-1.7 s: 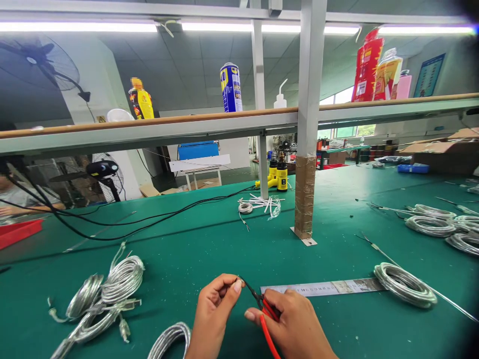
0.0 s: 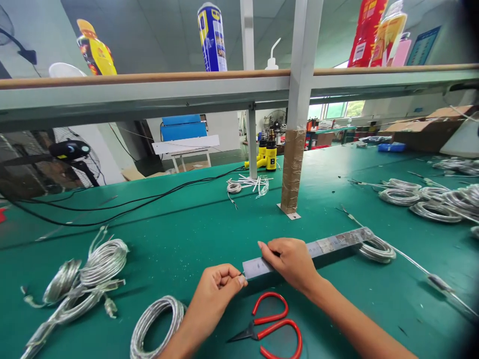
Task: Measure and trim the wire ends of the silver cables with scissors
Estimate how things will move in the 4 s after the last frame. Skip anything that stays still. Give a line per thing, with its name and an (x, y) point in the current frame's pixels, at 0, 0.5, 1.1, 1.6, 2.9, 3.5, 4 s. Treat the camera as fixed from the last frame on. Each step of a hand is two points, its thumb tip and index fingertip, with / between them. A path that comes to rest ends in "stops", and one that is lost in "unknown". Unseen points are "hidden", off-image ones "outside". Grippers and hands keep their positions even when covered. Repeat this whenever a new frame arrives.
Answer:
steel ruler: (311, 249) (313, 248) (317, 247) (316, 245) (293, 268) stops
left hand: (249, 273)/(246, 288) (251, 276)/(248, 290) (248, 270)/(249, 279) (252, 273)/(249, 287) (235, 259)/(237, 270) (245, 270)/(243, 280) (234, 257)/(238, 267)
right hand: (261, 242)/(274, 262) (262, 242)/(277, 264) (266, 238)/(282, 259) (266, 239)/(283, 259) (240, 278)/(233, 265) (238, 262)/(235, 268) (282, 331)/(272, 320)

